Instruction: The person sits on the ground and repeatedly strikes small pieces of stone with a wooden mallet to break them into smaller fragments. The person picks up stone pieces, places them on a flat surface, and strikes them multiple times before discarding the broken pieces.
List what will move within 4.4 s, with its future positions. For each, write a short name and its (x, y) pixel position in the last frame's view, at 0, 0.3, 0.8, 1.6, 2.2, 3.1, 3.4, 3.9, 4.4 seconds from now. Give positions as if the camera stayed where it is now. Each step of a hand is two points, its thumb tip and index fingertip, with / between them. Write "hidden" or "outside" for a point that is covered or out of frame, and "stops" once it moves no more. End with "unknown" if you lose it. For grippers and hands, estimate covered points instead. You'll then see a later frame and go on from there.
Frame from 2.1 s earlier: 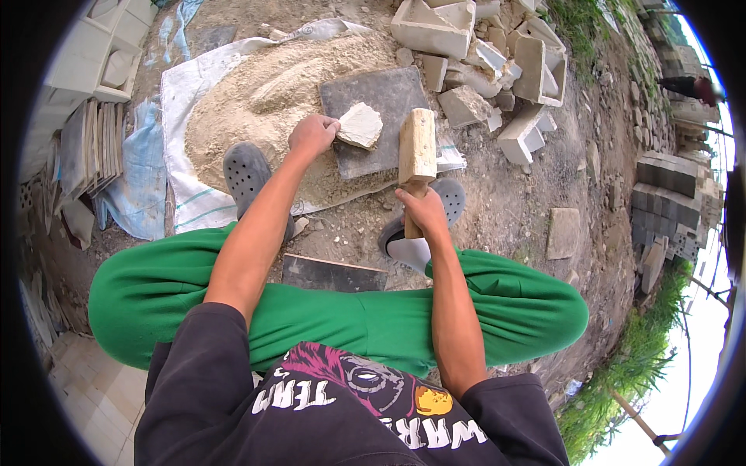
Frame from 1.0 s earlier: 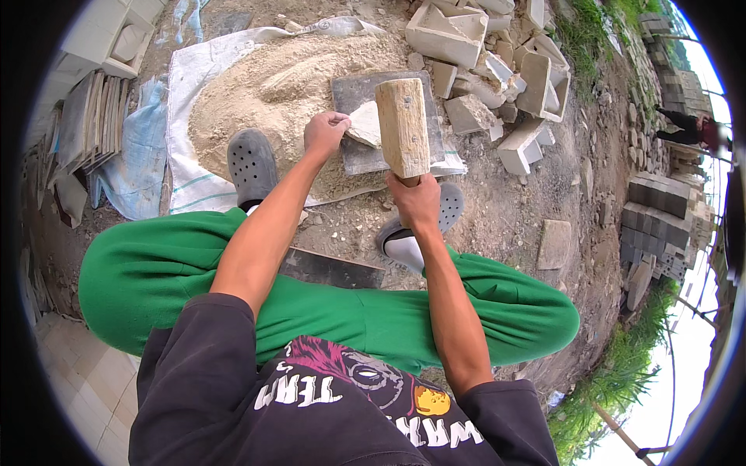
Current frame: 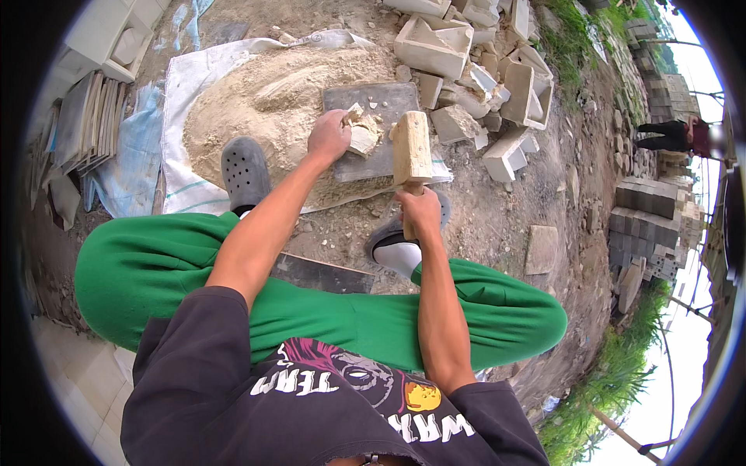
wooden mallet: (411, 157) (413, 161) (397, 150) (390, 152) (392, 159) (391, 131) (378, 129) (388, 129) (376, 131)
flat pale stone piece: (362, 136) (363, 138) (354, 140) (339, 140) (355, 131) (311, 148) stops
small beige stone fragment: (354, 113) (362, 109) (343, 104) hidden hidden (321, 110) stops
left hand: (348, 127)/(347, 113) (356, 119)/(352, 107) (344, 115)/(335, 100) (348, 149)/(332, 134) (356, 139)/(350, 128) (350, 140)/(356, 136) stops
right hand: (398, 193)/(404, 197) (397, 195)/(403, 197) (383, 182)/(389, 184) (377, 187)/(383, 191) (376, 190)/(378, 190) (382, 168)/(388, 171) (377, 166)/(384, 168) (376, 164)/(382, 163) (375, 168)/(381, 170)

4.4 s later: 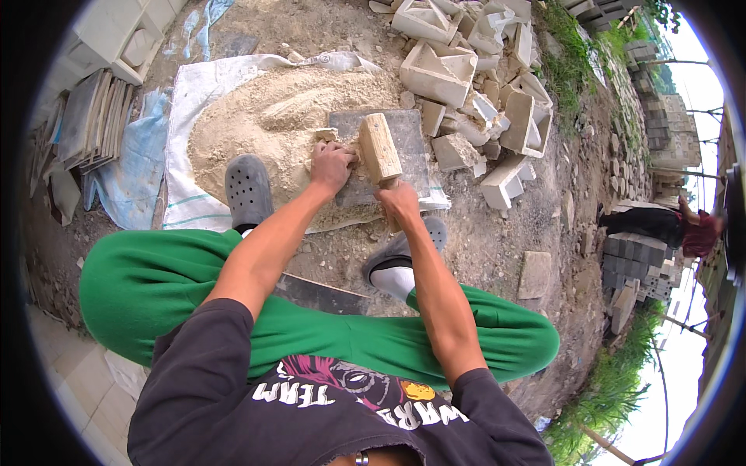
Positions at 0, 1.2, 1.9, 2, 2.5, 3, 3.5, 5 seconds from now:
wooden mallet: (381, 156) (405, 162) (388, 169) (390, 170) (400, 161) (396, 158) (394, 163) (392, 169)
left hand: (349, 162)/(355, 160) (365, 156)/(359, 155) (364, 158)/(362, 154) (364, 157)/(363, 154) (366, 160)/(363, 158) (364, 161)/(362, 158) (354, 162)/(353, 155) (360, 135)/(350, 138)
right hand: (377, 192)/(383, 195) (392, 198)/(394, 201) (378, 206)/(385, 207) (380, 206)/(387, 204) (387, 197)/(391, 201) (382, 194)/(388, 198) (379, 196)/(384, 198) (373, 198)/(376, 198)

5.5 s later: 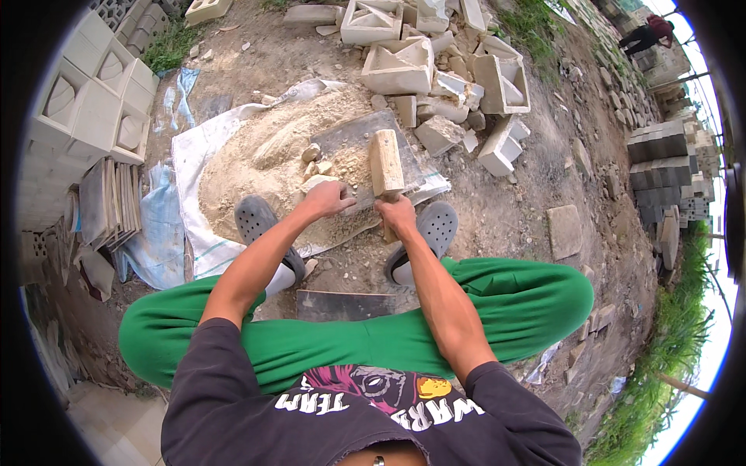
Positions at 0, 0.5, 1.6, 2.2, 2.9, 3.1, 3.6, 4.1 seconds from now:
wooden mallet: (387, 171) (368, 173) (380, 154) (376, 154) (381, 165) (386, 167) (370, 173) (370, 172)
flat pale stone piece: (317, 183) (317, 183) (317, 183) (317, 183) (317, 183) (317, 183) (338, 189) (339, 182)
small beige stone fragment: (311, 153) (311, 153) (349, 164) hidden hidden hidden hidden hidden
left hand: (353, 202)/(339, 202) (343, 178)/(337, 160) (351, 168)/(354, 165) (334, 171)/(335, 165) (344, 178)/(349, 174) (349, 174)/(352, 171) (335, 160)/(338, 153) (335, 169)/(334, 160)

